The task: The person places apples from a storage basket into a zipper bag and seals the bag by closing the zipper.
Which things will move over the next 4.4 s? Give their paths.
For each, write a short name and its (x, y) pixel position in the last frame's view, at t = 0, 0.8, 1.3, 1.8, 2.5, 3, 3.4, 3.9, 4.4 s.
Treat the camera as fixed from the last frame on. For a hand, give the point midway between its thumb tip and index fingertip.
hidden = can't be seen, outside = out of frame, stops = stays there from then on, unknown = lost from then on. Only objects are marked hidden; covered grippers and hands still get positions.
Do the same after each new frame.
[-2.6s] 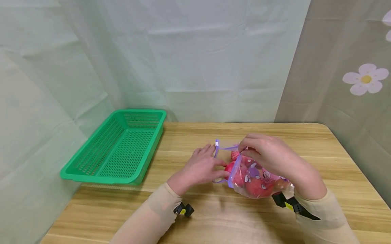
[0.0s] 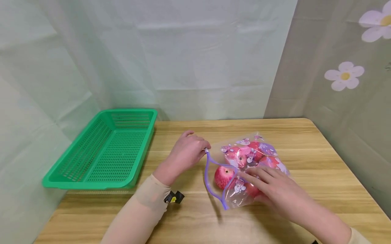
clear patterned zipper bag of apples: hidden (245, 166) (240, 159) (236, 154) (232, 149) (233, 148) (234, 147) (235, 139) (235, 137)

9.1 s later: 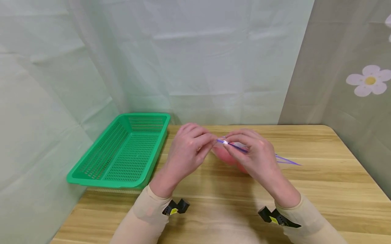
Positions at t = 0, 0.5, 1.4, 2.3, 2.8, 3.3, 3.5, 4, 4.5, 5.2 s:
left hand: (210, 141) (208, 139) (203, 136) (198, 134) (212, 141) (214, 145) (214, 144) (211, 142) (209, 140) (205, 138)
right hand: (218, 146) (220, 146) (224, 146) (228, 147) (226, 149) (225, 150) (225, 150) (226, 149) (227, 149) (228, 147)

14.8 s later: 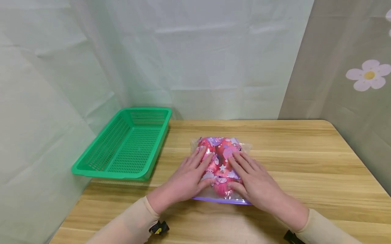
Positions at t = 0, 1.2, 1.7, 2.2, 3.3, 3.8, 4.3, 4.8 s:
clear patterned zipper bag of apples: (221, 169) (221, 170) (228, 167) (235, 163) (236, 160) (243, 158) (257, 155) (269, 151)
left hand: (208, 167) (214, 171) (221, 167) unknown
right hand: (223, 171) (226, 174) (232, 171) (240, 167) (226, 160) (234, 158) (248, 155) (262, 151)

